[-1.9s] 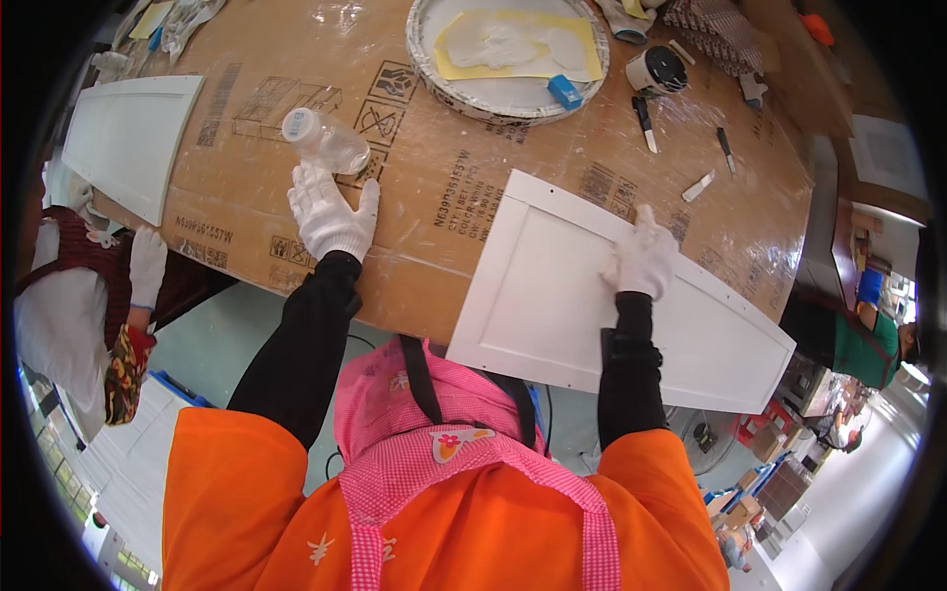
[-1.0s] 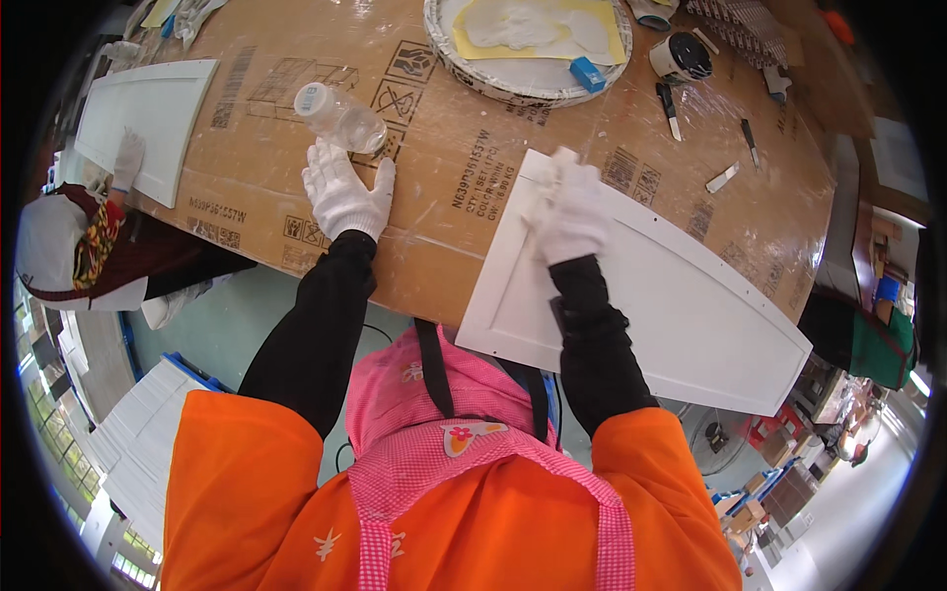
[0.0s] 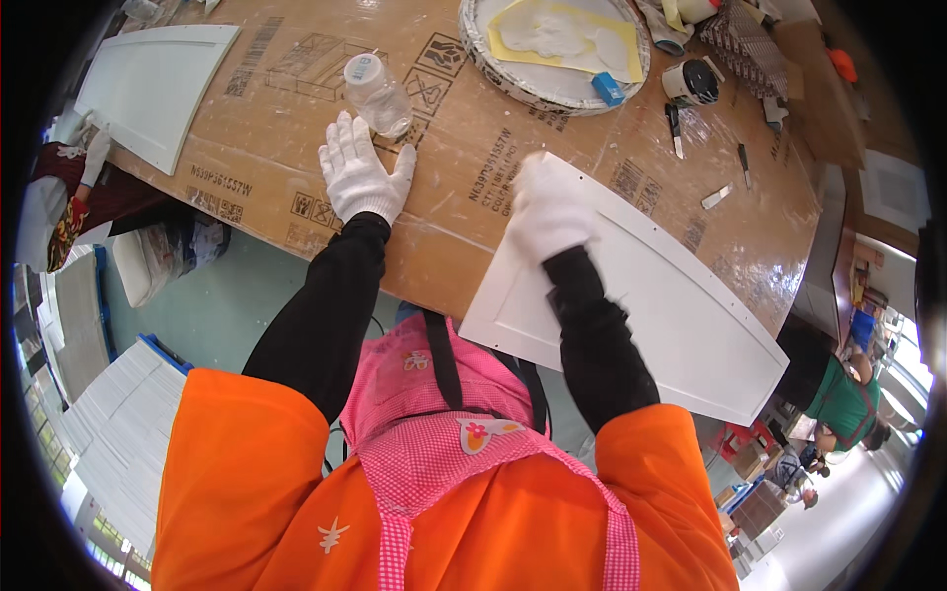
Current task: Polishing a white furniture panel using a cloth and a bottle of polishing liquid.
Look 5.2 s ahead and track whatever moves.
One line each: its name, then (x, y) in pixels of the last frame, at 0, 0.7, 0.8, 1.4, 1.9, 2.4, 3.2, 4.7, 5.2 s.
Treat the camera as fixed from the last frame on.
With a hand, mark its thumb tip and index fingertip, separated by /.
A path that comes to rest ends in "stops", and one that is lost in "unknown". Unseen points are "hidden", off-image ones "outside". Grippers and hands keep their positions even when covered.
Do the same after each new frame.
white polishing cloth: (533, 207) (531, 187) (550, 184) (566, 190) (621, 252) (685, 329) (537, 265) (525, 333) (646, 360)
right hand: (514, 205)/(523, 192) (517, 179)/(529, 179) (560, 163)/(570, 166) (519, 184)/(529, 159) (620, 217)/(631, 209) (693, 304)/(701, 307) (531, 248)/(538, 241) (528, 355)/(521, 339) (651, 343)/(660, 339)

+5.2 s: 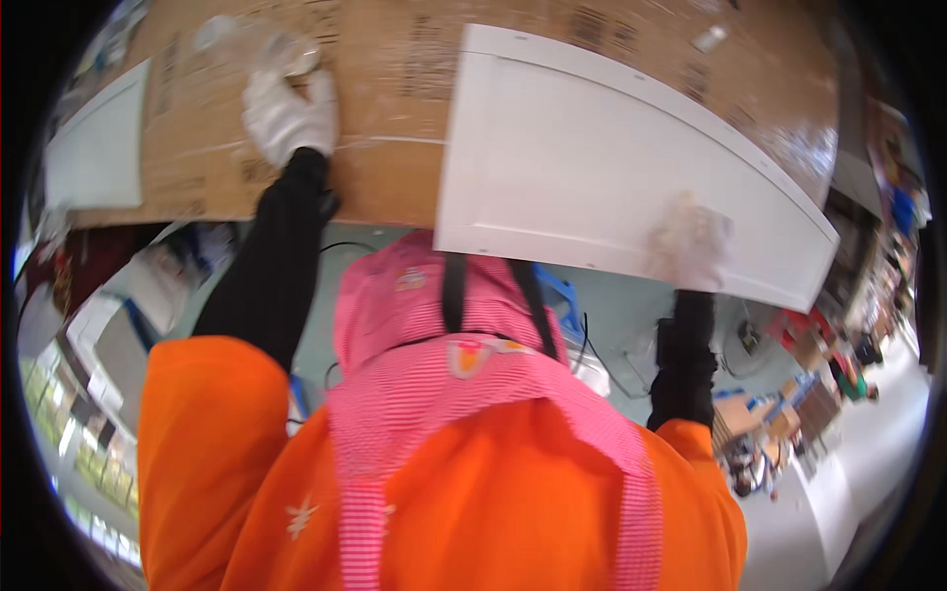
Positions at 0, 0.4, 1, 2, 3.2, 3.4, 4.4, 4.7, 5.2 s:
white polishing cloth: (678, 239) (673, 257) (509, 256) (717, 256) (690, 246) (691, 249) (688, 250) (688, 252) (697, 261)
left hand: (322, 72)/(277, 63) (327, 74)/(272, 68) (333, 72)/(276, 64) (456, 167)/(416, 130) unknown
right hand: (679, 218)/(689, 212) (649, 249)/(663, 215) (499, 260)/(488, 250) (716, 247)/(718, 240) (674, 241)/(680, 230) (675, 241)/(680, 234) (675, 238)/(684, 230) (678, 236)/(680, 229) (691, 253)/(697, 249)

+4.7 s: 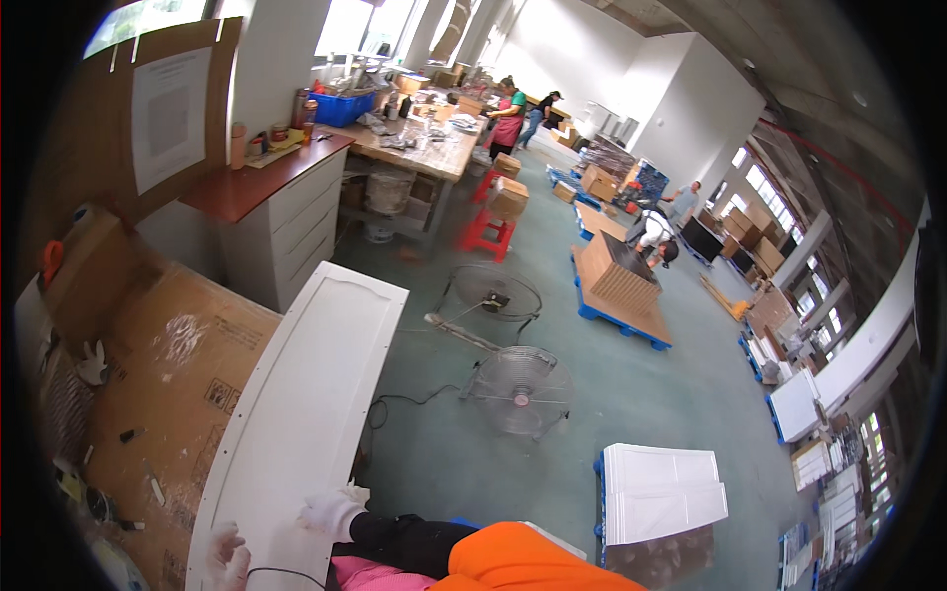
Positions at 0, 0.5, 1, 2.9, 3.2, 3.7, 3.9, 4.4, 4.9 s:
white polishing cloth: (331, 505) (331, 507) (339, 510) (367, 495) (339, 501) (362, 448) (365, 407) (363, 415) (361, 417)
clear plastic bottle with white cap: hidden hidden hidden hidden hidden outside (260, 576) (311, 503) outside
left hand: (241, 549)/(235, 529) (214, 573)/(216, 584) (148, 579)/outside unknown
right hand: (314, 523)/(310, 517) (324, 513)/(320, 507) (328, 506)/(323, 498) (360, 502)/(341, 487) (333, 507)/(323, 498) (346, 446)/(353, 437) (346, 396)/(361, 388) (351, 406)/(355, 395) (351, 407)/(354, 398)

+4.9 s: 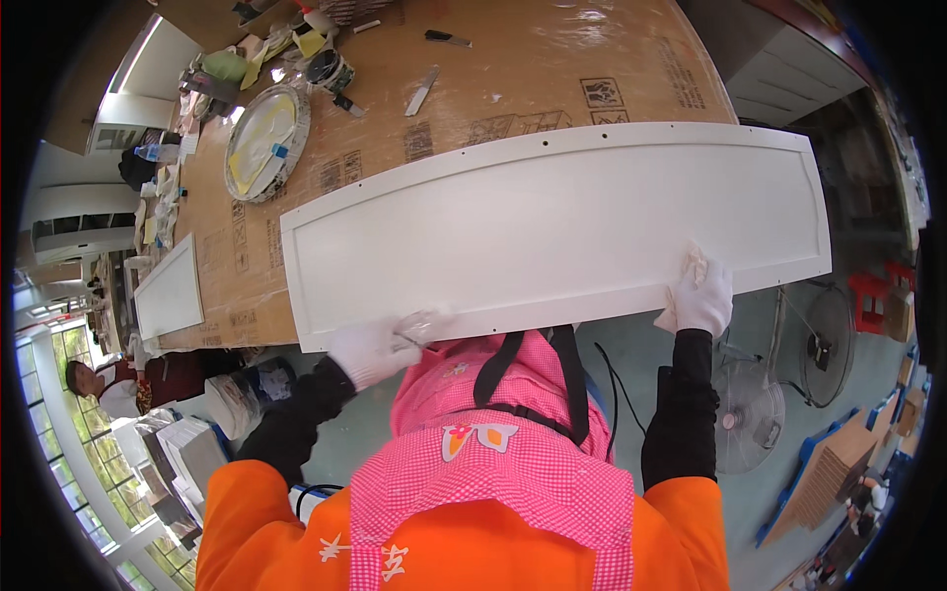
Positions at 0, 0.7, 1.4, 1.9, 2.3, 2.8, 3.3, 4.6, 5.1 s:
white polishing cloth: (687, 285) (654, 278) (495, 305) (684, 270) (416, 258) (492, 236) (637, 267) (658, 273) (807, 259)
clear plastic bottle with white cap: (422, 328) (449, 320) (425, 384) (405, 374) (404, 376) (390, 358) (382, 355) (563, 370) (566, 358)
left hand: (418, 360)/(406, 337) (451, 353)/(432, 327) (433, 412)/(430, 371) (420, 400)/(417, 362) (418, 403)/(411, 363) (406, 381)/(398, 345) (397, 377)/(397, 343) (587, 397)/(569, 353) (590, 388)/(575, 351)
right hand: (694, 268)/(704, 266) (657, 258)/(665, 248) (487, 316)/(477, 303) (651, 272)/(655, 241) (422, 268)/(413, 252) (480, 235)/(475, 209) (625, 250)/(615, 237) (642, 277)/(637, 267) (794, 255)/(794, 247)

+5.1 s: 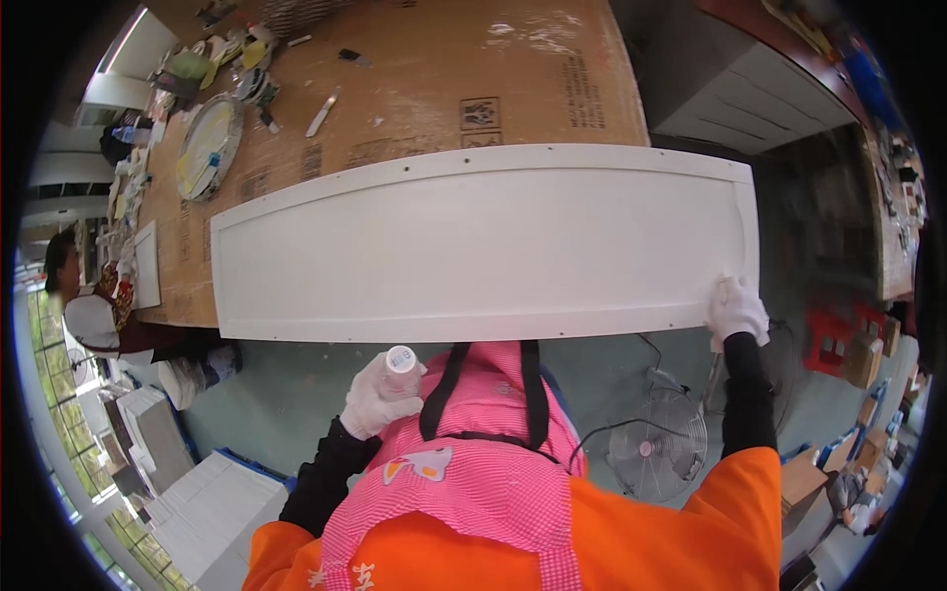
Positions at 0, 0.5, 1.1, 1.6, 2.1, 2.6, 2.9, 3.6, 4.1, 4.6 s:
white polishing cloth: (728, 301) (417, 241) (650, 217) (646, 218) (639, 219) (395, 219) (555, 210) (584, 209) (530, 247) (724, 240)
clear plastic bottle with white cap: (398, 374) (401, 375) (444, 282) (444, 288) (425, 301) (373, 342) (371, 340) (370, 340) (361, 339) (348, 333)
left hand: (421, 405)/(415, 368) (414, 403)/(409, 358) (445, 266)/(458, 277) (437, 259)/(459, 286) (420, 275)/(440, 291) (383, 354)/(392, 345) (380, 350)/(380, 323) (368, 338)/(375, 320) (345, 328)/(356, 319) (322, 320)/(337, 316)
right hand: (711, 295)/(714, 286) (394, 242)/(397, 240) (651, 203)/(664, 200) (646, 197)/(658, 199) (643, 200)/(654, 193) (390, 215)/(389, 200) (528, 204)/(534, 182) (571, 198)/(575, 179) (567, 220)/(581, 218) (725, 226)/(735, 227)

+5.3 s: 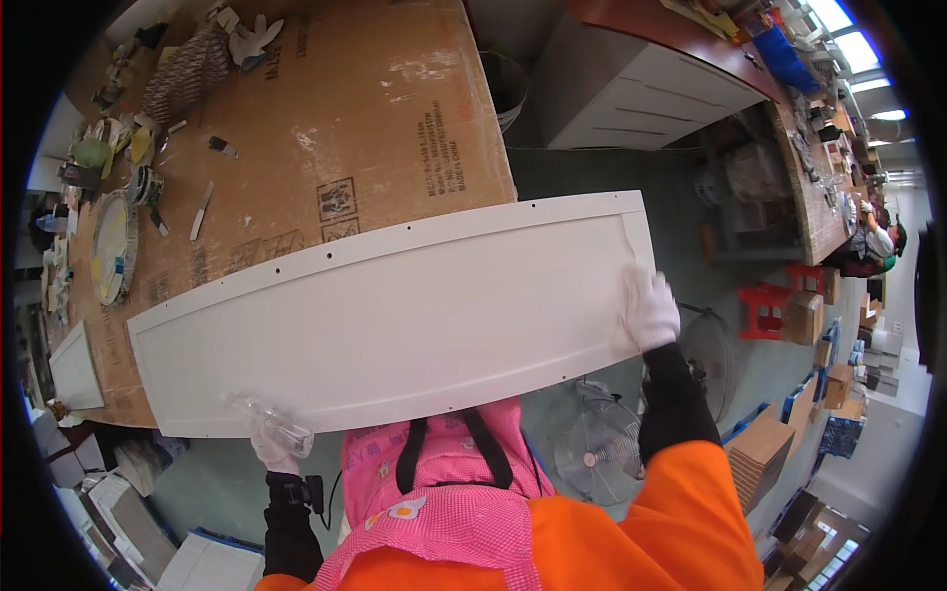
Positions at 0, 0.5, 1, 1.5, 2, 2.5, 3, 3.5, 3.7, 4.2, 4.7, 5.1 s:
white polishing cloth: (633, 310) (619, 245) (614, 357) (649, 345) (431, 429) (533, 400) (585, 370) (625, 345) (695, 346) (660, 343) (711, 285) (697, 318)
clear plastic bottle with white cap: (274, 423) (271, 421) (268, 413) (270, 417) (267, 415) (278, 371) (283, 359) (284, 352) (286, 354) (292, 356) stops
left hand: (253, 415)/(259, 405) (257, 413)/(268, 404) (253, 401)/(274, 393) (254, 407)/(271, 396) (247, 409)/(254, 399) (291, 357)/(280, 340) (323, 344)/(306, 328) (328, 340)/(311, 325) stops
right hand: (626, 297)/(635, 273) (605, 235)/(617, 212) (601, 354)/(616, 337) (633, 345)/(639, 324) (441, 427)/(436, 413) (527, 398)/(525, 374) (589, 376)/(600, 346) (643, 357)/(639, 334) (675, 349)/(675, 329) (662, 319)/(663, 309) (730, 289)/(736, 280) (712, 322)/(717, 306)

